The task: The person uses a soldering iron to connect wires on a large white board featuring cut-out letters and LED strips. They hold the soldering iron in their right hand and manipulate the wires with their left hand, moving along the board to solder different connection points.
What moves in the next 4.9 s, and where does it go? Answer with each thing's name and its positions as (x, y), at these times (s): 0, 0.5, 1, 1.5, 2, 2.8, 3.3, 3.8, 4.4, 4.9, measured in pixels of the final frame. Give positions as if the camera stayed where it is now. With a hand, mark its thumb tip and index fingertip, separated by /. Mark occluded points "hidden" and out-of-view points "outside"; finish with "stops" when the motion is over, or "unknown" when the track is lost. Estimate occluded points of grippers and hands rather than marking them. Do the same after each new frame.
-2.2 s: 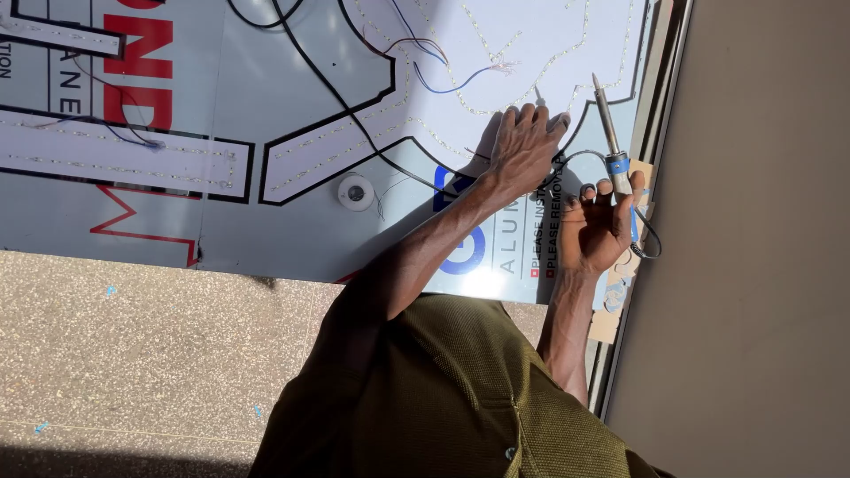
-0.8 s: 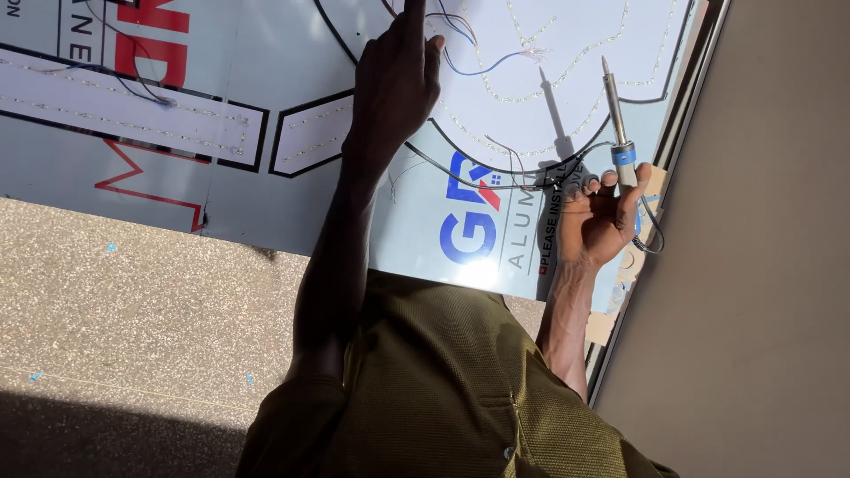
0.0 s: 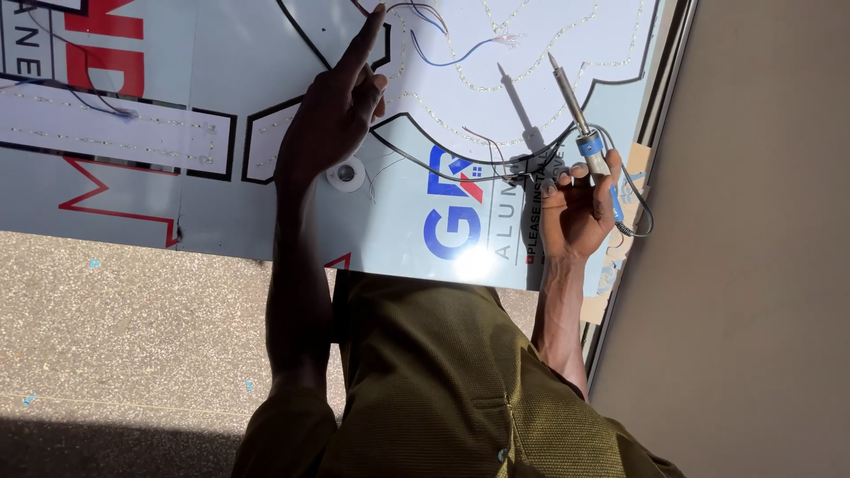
blue-handled soldering iron: (590, 145) (589, 155) (587, 154) (607, 160) (596, 153) (623, 154) (630, 160) (624, 153) stops
white spool of solder wire: (347, 174) (347, 174) (347, 174) (347, 174) (347, 174) (400, 141) (432, 121) (438, 118) stops
left hand: (381, 79)/(378, 7) (400, 117)/(396, 110) (400, 149)/(397, 159) (384, 170)/(381, 168) (336, 149)/(341, 150) (429, 77)/(423, 83) (573, 83)/(565, 84) (565, 83)/(570, 87) (574, 81)/(575, 87) (578, 79)/(576, 86)
right hand: (605, 181)/(611, 154) (606, 192)/(610, 167) (602, 189)/(607, 165) (622, 197)/(627, 172) (612, 191)/(617, 166) (658, 202)/(665, 159) (646, 185)/(644, 170) (641, 173)/(637, 164) (643, 170)/(637, 161) (637, 168)/(633, 159)

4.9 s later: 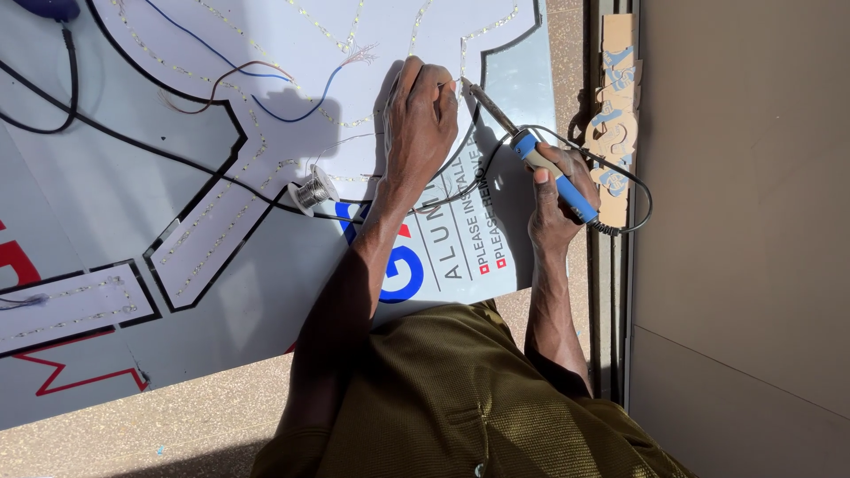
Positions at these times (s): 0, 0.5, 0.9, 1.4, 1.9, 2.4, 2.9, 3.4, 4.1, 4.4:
blue-handled soldering iron: (526, 145) (525, 146) (530, 142) (529, 144) (532, 145) (531, 145) (531, 144) (534, 142) (546, 142) (540, 145)
left hand: (445, 85)/(446, 93) (445, 83)/(445, 91) (449, 82)/(448, 83) (443, 86)/(445, 89) (446, 91)/(451, 94) (448, 89)/(451, 94) (449, 87)/(452, 91) (453, 81)/(454, 87) (438, 96)/(441, 107) (378, 140)/(384, 146)
right hand: (542, 170)/(541, 148) (542, 171)/(541, 149) (549, 168)/(547, 148) (551, 166)/(550, 149) (555, 168)/(553, 150) (552, 168)/(548, 151) (554, 166)/(549, 149) (556, 167)/(551, 147) (570, 169)/(563, 148) (575, 166)/(565, 140)

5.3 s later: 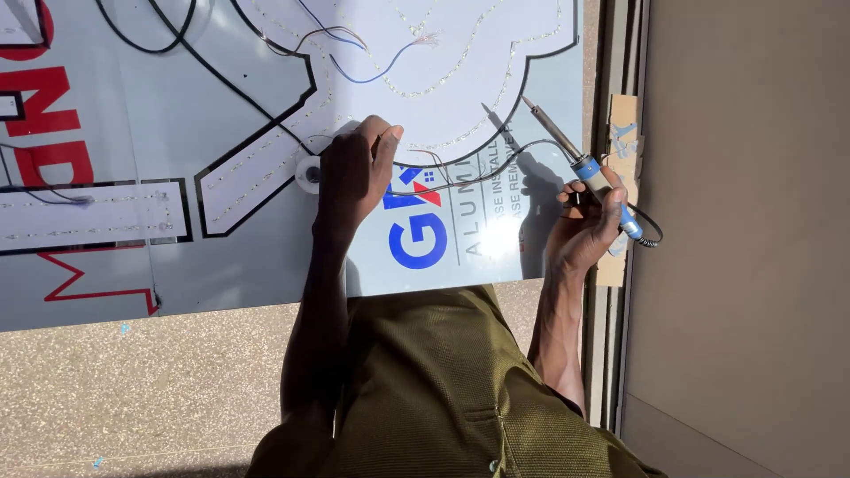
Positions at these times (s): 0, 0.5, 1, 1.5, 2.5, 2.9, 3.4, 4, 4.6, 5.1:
blue-handled soldering iron: (587, 169) (577, 158) (596, 170) (635, 168) (562, 136) (562, 136) (561, 135) (572, 146) stops
red and black wire pair: (434, 158) (452, 182) (444, 97) outside hidden hidden hidden hidden hidden hidden
left hand: (394, 133)/(392, 143) (435, 171)/(445, 173) (434, 86)/(414, 70) outside (485, 59)/(493, 75) (486, 66)/(494, 77) (491, 72)/(495, 85) (488, 77)/(501, 85) (496, 76)/(501, 88) (494, 64)/(501, 73)
right hand: (623, 193)/(608, 171) (616, 179)/(599, 159) (630, 192)/(615, 171) (660, 199)/(651, 175) (582, 155)/(573, 148) (584, 156)/(572, 151) (580, 155)/(570, 149) (596, 167)/(583, 159) (601, 172)/(590, 163) (605, 167)/(591, 158)

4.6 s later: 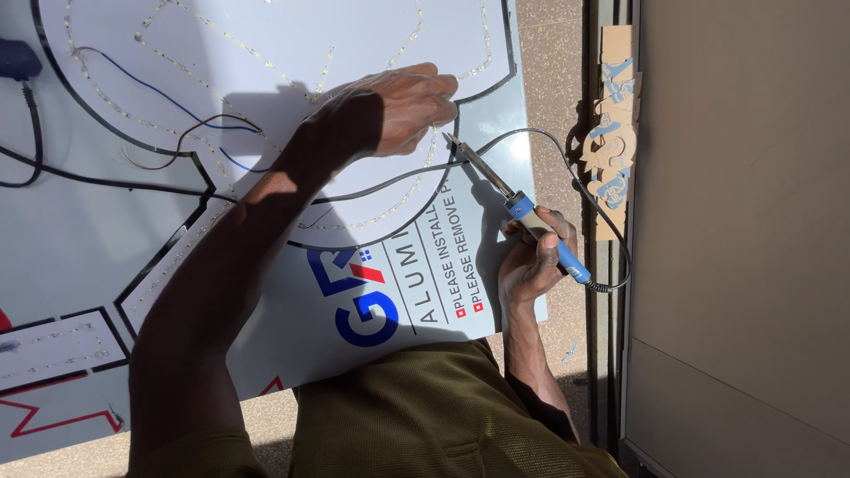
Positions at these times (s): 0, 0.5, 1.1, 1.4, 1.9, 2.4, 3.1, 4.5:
blue-handled soldering iron: (521, 207) (521, 204) (503, 207) (489, 217) (524, 210) (521, 203) (504, 202) (501, 203)
blue and white wire pair: (242, 166) (242, 166) (242, 166) (271, 165) (234, 180) (335, 71) hidden (362, 146)
left hand: (426, 114)/(435, 126) (418, 104)/(430, 113) (182, 149)/(178, 146) (246, 142)/(225, 160) (239, 158)/(266, 145) (422, 101)/(425, 116) (429, 106)/(418, 122) (423, 117)/(417, 119)
right hand: (549, 237)/(541, 216) (552, 235)/(540, 211) (542, 237)/(529, 210) (526, 249)/(514, 216) (562, 240)/(546, 210) (550, 230)/(539, 208) (531, 232)/(521, 210) (527, 233)/(514, 213)

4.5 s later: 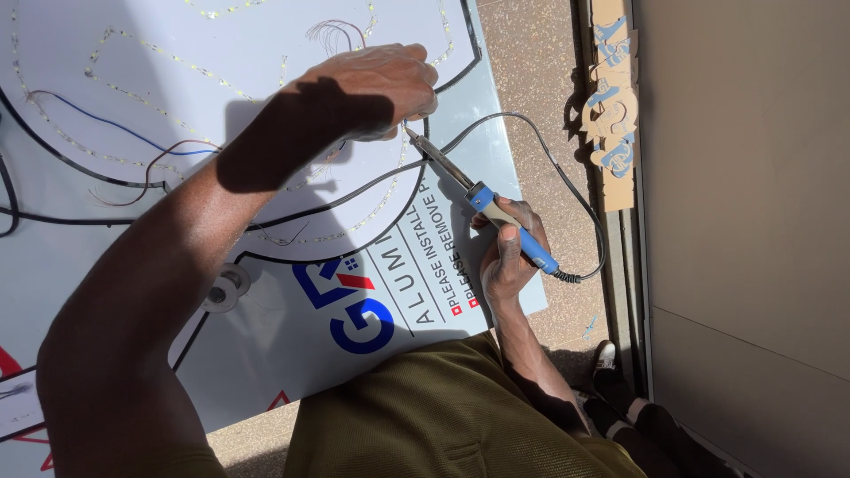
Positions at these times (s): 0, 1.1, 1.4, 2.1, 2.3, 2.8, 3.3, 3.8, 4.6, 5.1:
blue-handled soldering iron: (481, 198) (477, 199) (480, 200) (482, 205) (492, 209) (502, 208) (510, 222) (467, 277) (424, 407) outside
white spool of solder wire: (224, 287) (224, 287) (224, 287) (224, 287) (224, 287) (223, 284) (221, 281) (219, 278) outside outside
blue and white wire pair: (332, 155) (352, 160) (380, 163) (400, 164) (404, 162) (405, 158) (380, 117) stops
left hand: (394, 116)/(387, 119) (396, 123)/(392, 120) (399, 116)/(391, 118) (402, 122)/(396, 115) (401, 119)/(394, 116) (404, 105)/(419, 89) (379, 122)/(377, 49) (259, 290)/(196, 258) outside outside
right hand: (509, 227)/(497, 206) (500, 231)/(494, 208) (501, 233)/(497, 210) (505, 239)/(498, 214) (517, 243)/(510, 218) (529, 244)/(522, 219) (540, 267)/(531, 228) (505, 319)/(497, 281) (453, 446)/(447, 406) outside

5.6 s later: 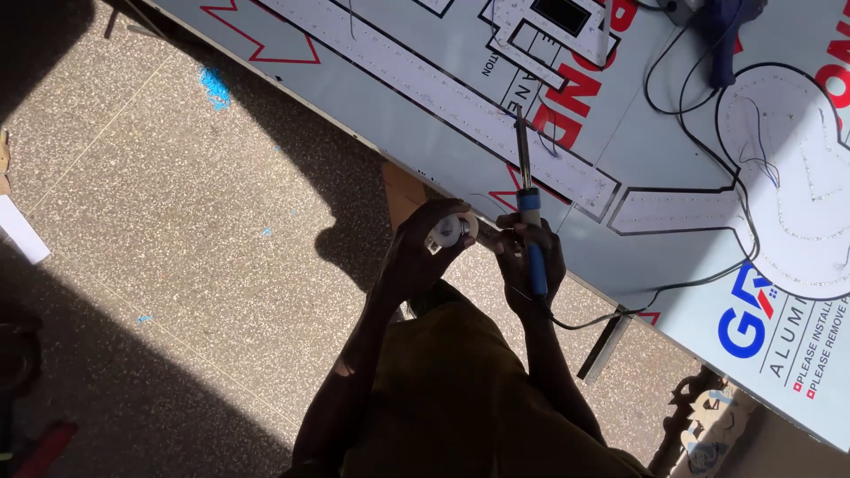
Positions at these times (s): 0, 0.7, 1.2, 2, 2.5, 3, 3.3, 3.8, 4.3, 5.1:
blue-handled soldering iron: (529, 200) (476, 46) outside outside outside outside outside outside outside outside
white spool of solder wire: (452, 232) (368, 89) outside outside outside outside stops
short dark wire pieces: hidden hidden hidden outside outside outside outside outside outside (290, 29)
left hand: (480, 237)/(471, 207) (395, 89)/(386, 60) (299, 1)/outside outside outside outside outside outside outside outside
right hand: (492, 242)/(516, 230) (459, 86)/(466, 70) (343, 2)/outside outside outside outside outside outside outside outside

